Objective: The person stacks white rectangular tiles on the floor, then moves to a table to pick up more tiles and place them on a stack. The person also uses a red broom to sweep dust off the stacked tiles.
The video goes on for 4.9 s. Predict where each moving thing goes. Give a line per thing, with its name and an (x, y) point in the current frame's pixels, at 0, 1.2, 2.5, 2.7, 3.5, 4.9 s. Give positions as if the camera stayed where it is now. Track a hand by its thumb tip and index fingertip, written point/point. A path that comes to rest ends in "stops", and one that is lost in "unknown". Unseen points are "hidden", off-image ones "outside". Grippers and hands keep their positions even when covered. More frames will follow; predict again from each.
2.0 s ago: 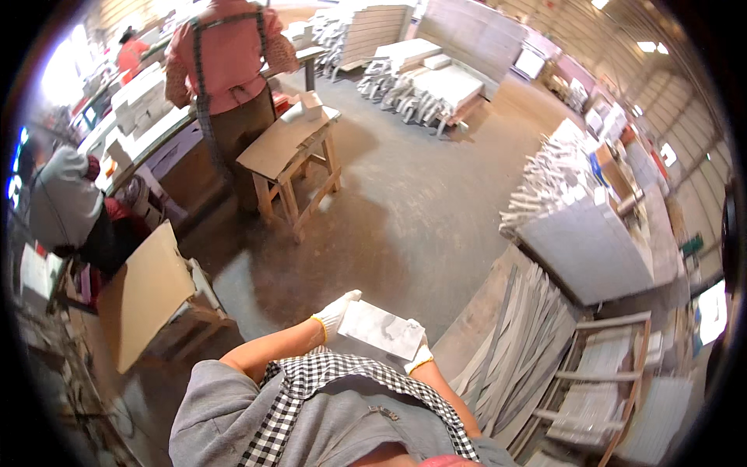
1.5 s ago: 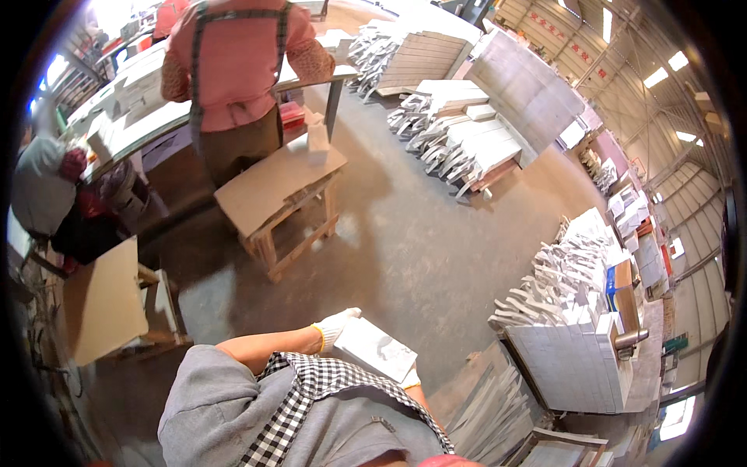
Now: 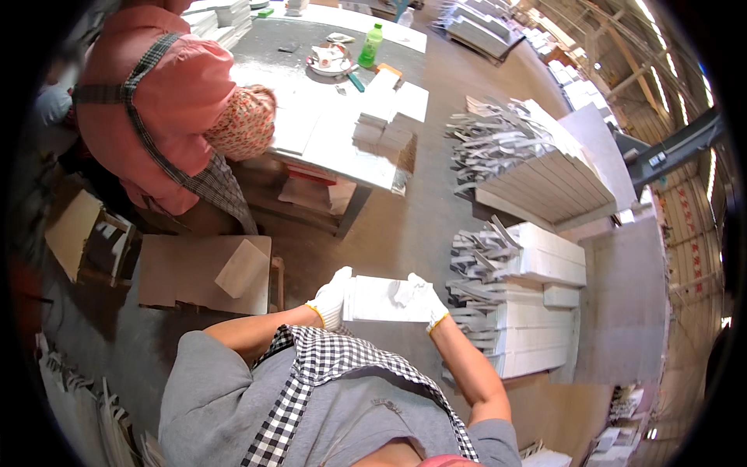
stack of white marble tiles: (385, 300) (388, 68) (373, 79) (376, 78) (391, 76) hidden
left hand: (348, 268)/(362, 281) (356, 81)/(368, 78) (372, 107)/(360, 107) (362, 90)/(355, 100) (316, 216)/(335, 228) (242, 429)/(240, 431)

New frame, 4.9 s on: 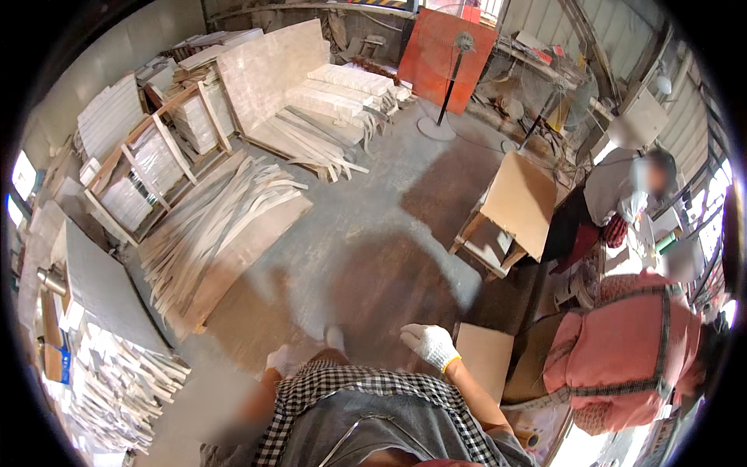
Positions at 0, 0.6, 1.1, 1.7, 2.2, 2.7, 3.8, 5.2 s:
black pedestal fan with wire cage: (462, 49) (462, 49) (462, 49) (462, 49) (462, 49) (462, 49) (462, 49) (445, 46)
left hand: (296, 359)/(293, 352) (313, 217)/(312, 227) (320, 215)/(317, 213) (355, 136)/(353, 142) (386, 119)/(382, 123) (398, 109)/(396, 115) (425, 110)/(423, 111) (486, 112)/(489, 116)
right hand: (404, 336)/(406, 331) (420, 241)/(420, 243) (437, 170)/(434, 172) (446, 127)/(444, 131) (461, 118)/(459, 122) (477, 103)/(476, 105) (508, 91)/(506, 93) (457, 59)/(452, 58)

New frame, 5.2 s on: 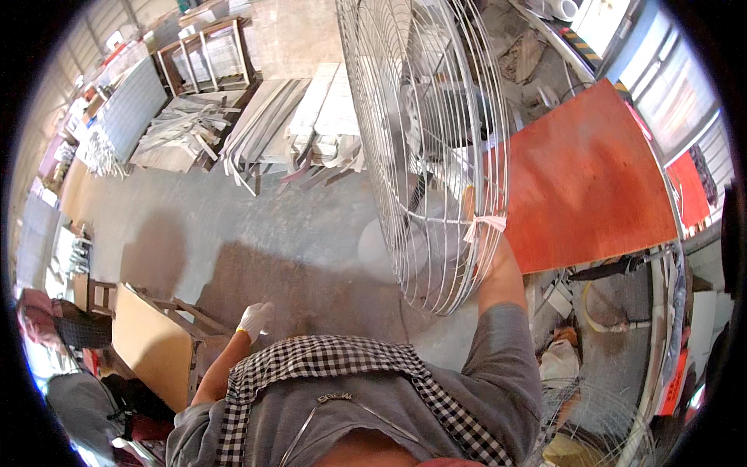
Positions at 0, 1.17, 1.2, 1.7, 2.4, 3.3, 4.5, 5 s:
black pedestal fan with wire cage: (432, 123) (429, 145) (430, 152) (416, 166) (418, 179) (483, 218) (474, 276) (474, 276)
left hand: (270, 304)/(272, 314) (261, 309)/(262, 320) (260, 309)/(261, 319) (252, 295)/(253, 305) (249, 287)/(251, 295) (254, 279)/(256, 289) (260, 181)/(259, 189) (292, 153)/(290, 160)
right hand: (449, 180)/(454, 172) (441, 182)/(450, 179) (439, 183)/(449, 180) (433, 202)/(455, 201) (432, 244)/(462, 252) (467, 274)/(489, 288) (321, 293)/(324, 298) (350, 214)/(351, 212)

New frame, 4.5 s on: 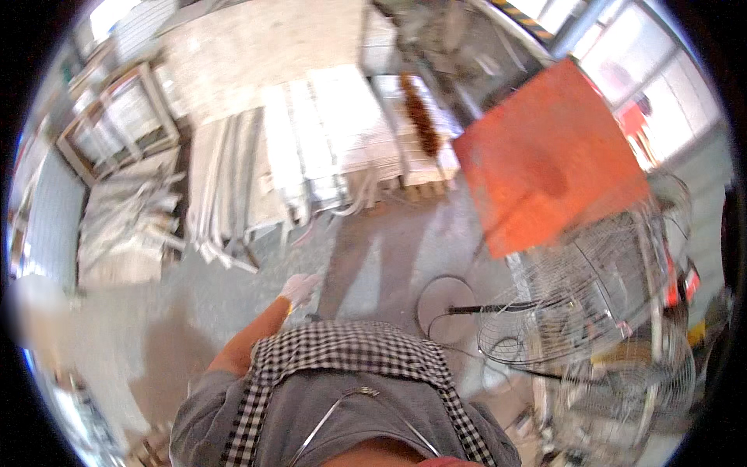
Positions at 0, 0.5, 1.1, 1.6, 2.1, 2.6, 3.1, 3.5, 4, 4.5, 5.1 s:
red broom: hidden hidden hidden (573, 61) (573, 61) (610, 104) (602, 84) (580, 62) (500, 60) (444, 81) (429, 57)
left hand: (314, 278)/(314, 286) (325, 226)/(325, 235) (331, 181)/(327, 187) (395, 119)/(392, 122) (487, 128)/(482, 132) (490, 130)/(482, 134) (478, 138)/(474, 139) (487, 131)/(478, 136) (496, 84)/(493, 70) (429, 76)/(428, 72) (416, 58)/(418, 53)
right hand: (419, 346)/(421, 348) (422, 268)/(420, 265) (511, 163)/(511, 163) (595, 141)/(599, 146) (627, 136)/(630, 141) (622, 161)/(624, 161) (627, 138)/(632, 141) (626, 134)/(631, 137) (551, 87)/(559, 87) (518, 66)/(520, 61) (495, 48)/(486, 39)

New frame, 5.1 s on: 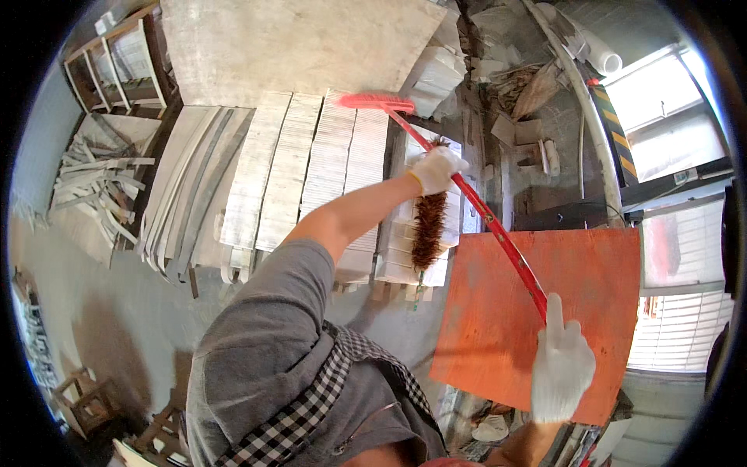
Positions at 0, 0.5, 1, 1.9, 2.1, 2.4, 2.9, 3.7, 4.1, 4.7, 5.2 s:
red broom: (469, 193) (360, 164) (368, 186) (338, 222) (368, 241) (333, 262) (338, 316) (297, 365) (279, 359) (271, 420) (241, 412)
left hand: (452, 177)/(459, 172) (345, 143)/(344, 143) (363, 172)/(365, 169) (335, 211)/(339, 206) (368, 230)/(370, 226) (329, 246)/(331, 241) (341, 297)/(347, 291) (309, 347)/(312, 344) (274, 344)/(274, 340) (288, 399)/(283, 394) (262, 396)/(257, 392)
right hand: (551, 336)/(558, 305) (414, 266)/(414, 232) (422, 292)/(422, 269) (384, 372)/(391, 339) (383, 407)/(399, 382) (354, 420)/(365, 399) outside/(338, 460) outside outside outside outside

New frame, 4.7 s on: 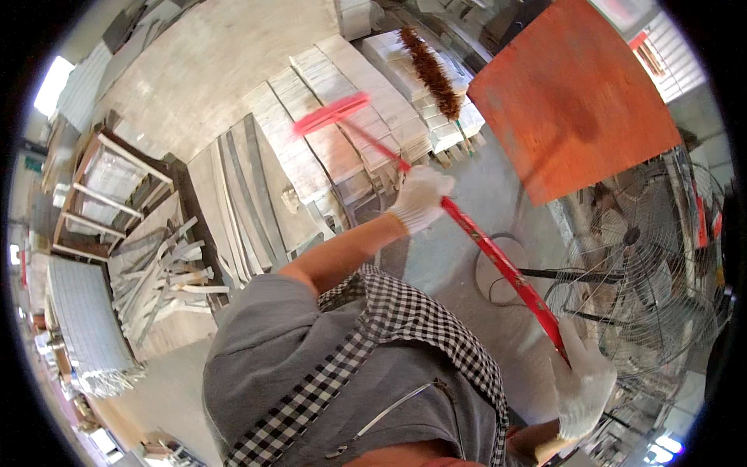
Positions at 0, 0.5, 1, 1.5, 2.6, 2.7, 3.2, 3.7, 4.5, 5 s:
red broom: (452, 210) (422, 241) (501, 252) (504, 266) (399, 256) (421, 249) (403, 268) (402, 294) (386, 235) (323, 211)
left hand: (448, 197)/(442, 194) (427, 233)/(421, 228) (497, 239)/(494, 235) (501, 251)/(497, 248) (403, 247)/(395, 243) (431, 239)/(424, 233) (408, 255)/(400, 252) (404, 279)/(399, 277) (399, 224)/(391, 221) (329, 201)/(326, 201)
right hand: (560, 352)/(569, 324) (550, 349)/(551, 320) (583, 384)/(591, 355) (589, 413)/(597, 384) (557, 346)/(549, 315) (568, 383)/(554, 354) (552, 366)/(550, 336) (552, 378)/(548, 355) (506, 363)/(511, 332) (427, 300)/(426, 274)

